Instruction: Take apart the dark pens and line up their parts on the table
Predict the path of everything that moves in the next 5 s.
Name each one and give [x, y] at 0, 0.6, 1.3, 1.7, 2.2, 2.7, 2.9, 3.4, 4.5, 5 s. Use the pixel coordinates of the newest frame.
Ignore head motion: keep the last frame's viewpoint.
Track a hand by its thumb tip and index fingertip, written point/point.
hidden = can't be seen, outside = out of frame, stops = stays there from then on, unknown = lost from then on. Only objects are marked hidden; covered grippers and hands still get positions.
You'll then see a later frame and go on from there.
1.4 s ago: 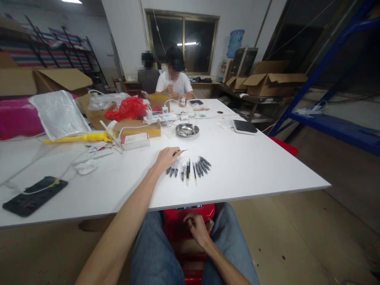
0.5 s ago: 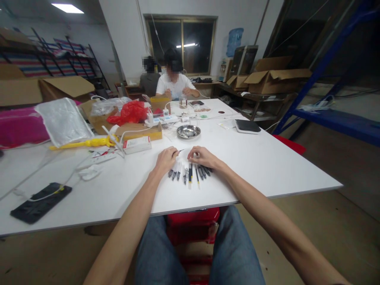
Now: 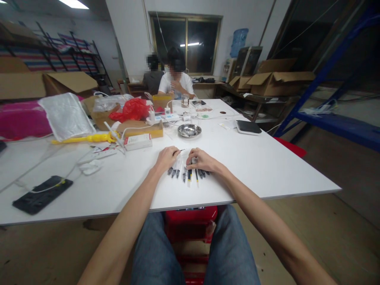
dark pen cap: [208, 165] [208, 165] [208, 165] [207, 163] [206, 161] [208, 151] [200, 143] [192, 146] [191, 149] [189, 152]
left hand: [179, 152]/[181, 154] [180, 152]/[181, 155] [185, 153]/[186, 154] [189, 153]/[190, 154] [184, 153]/[185, 155] [183, 153]/[185, 155] [184, 153]/[185, 155] [184, 151]/[185, 152] [184, 152]/[184, 153] [188, 156]/[188, 148]
right hand: [186, 169]/[187, 166] [186, 166]/[188, 165] [190, 150]/[193, 149] [188, 150]/[191, 153] [208, 160]/[209, 161] [211, 153]/[213, 156] [204, 146]/[207, 147] [195, 146]/[194, 147] [194, 149]/[193, 149] [189, 153]/[189, 152]

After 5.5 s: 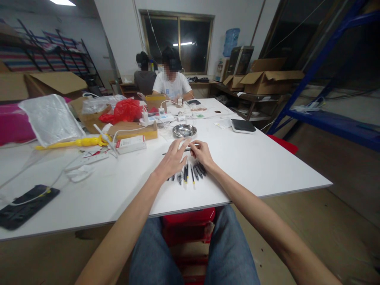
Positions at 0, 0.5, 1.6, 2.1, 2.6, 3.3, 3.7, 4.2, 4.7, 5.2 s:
clear pen with black grip: [165, 174] [165, 174] [165, 174] [165, 174] [165, 174] [165, 173] [169, 168] [170, 166] [175, 158] [174, 156]
black ink refill: [188, 170] [188, 170] [188, 170] [188, 170] [188, 170] [188, 168] [192, 157] [190, 148] [183, 154] [182, 152]
left hand: [187, 155]/[192, 138] [178, 151]/[177, 151] [179, 150]/[179, 152] [176, 149]/[177, 146] [170, 157]/[169, 162] [169, 158]/[167, 162] [175, 153]/[173, 154] [178, 155]/[176, 155] [181, 156]/[180, 155] [179, 153]/[179, 156]
right hand: [188, 142]/[188, 148] [187, 145]/[188, 146] [188, 144]/[190, 148] [189, 147]/[191, 151] [186, 160]/[188, 157] [187, 174]/[189, 162] [192, 151]/[195, 146] [195, 143]/[202, 143] [184, 150]/[188, 155] [185, 147]/[189, 157]

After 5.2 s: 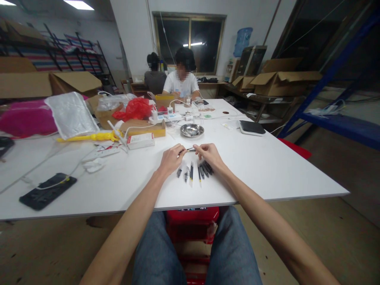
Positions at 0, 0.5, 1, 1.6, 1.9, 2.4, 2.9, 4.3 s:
right hand: [193, 145]/[196, 155] [197, 163]/[196, 161] [206, 170]/[200, 159] [196, 168]/[192, 164] [191, 167]/[188, 167] [187, 169]/[188, 168] [196, 142]/[198, 139] [196, 145]/[199, 143]

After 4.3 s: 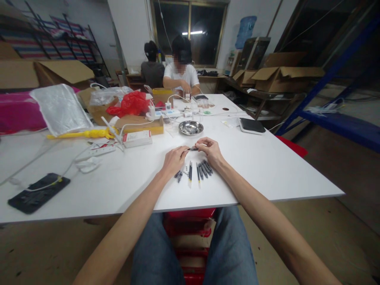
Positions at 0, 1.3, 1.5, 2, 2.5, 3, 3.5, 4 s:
dark pen cap: [209, 167] [209, 167] [209, 167] [209, 167] [209, 167] [208, 164] [192, 150] [193, 152]
left hand: [187, 151]/[191, 150] [187, 153]/[192, 151] [187, 154]/[193, 150] [191, 154]/[192, 155] stops
right hand: [196, 145]/[198, 143] [191, 148]/[194, 149] [191, 148]/[196, 147] [190, 149]/[192, 154] [207, 157]/[207, 159] [208, 165]/[207, 164] [195, 147]/[193, 148] [196, 150]/[194, 149]

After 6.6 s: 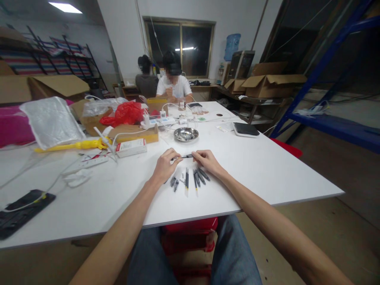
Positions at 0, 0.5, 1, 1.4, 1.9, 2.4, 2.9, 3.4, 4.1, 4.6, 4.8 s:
left hand: [183, 158]/[182, 159] [183, 160]/[183, 158] [182, 158]/[182, 159] [179, 156]/[180, 159] [178, 160]/[180, 159] [171, 164]/[170, 168] [173, 163]/[172, 167] [177, 163]/[174, 167] [177, 164]/[174, 166] [177, 164]/[175, 164] [175, 162]/[173, 162]
right hand: [192, 153]/[194, 162] [195, 149]/[202, 164] [195, 149]/[202, 163] [194, 151]/[196, 157] [193, 157]/[194, 158] [186, 170]/[191, 168] [185, 188]/[186, 169] [187, 187]/[185, 168] [188, 182]/[185, 166] [185, 187]/[185, 169] [184, 175]/[186, 164]

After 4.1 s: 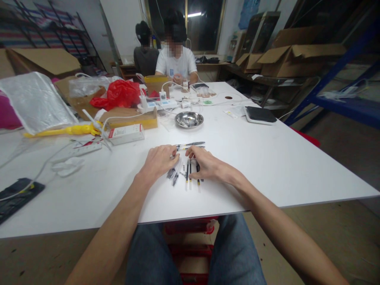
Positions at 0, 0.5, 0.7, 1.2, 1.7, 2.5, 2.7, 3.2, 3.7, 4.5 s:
black ink refill: [191, 170] [188, 171] [186, 172] [186, 172] [186, 173] [184, 175] [185, 171] [185, 141] [196, 137] [184, 145]
left hand: [177, 155]/[174, 157] [177, 154]/[175, 155] [175, 152]/[173, 152] [173, 150]/[171, 150] [174, 151]/[174, 148] [174, 152]/[176, 149] [174, 152]/[176, 148] [178, 151]/[181, 150] stops
right hand: [190, 176]/[187, 158] [186, 181]/[186, 161] [185, 169]/[187, 155] [183, 181]/[183, 155] [188, 186]/[181, 155] [185, 192]/[178, 161] [184, 185]/[176, 158] [192, 134]/[193, 128] [205, 129]/[208, 128] [190, 138]/[193, 136]

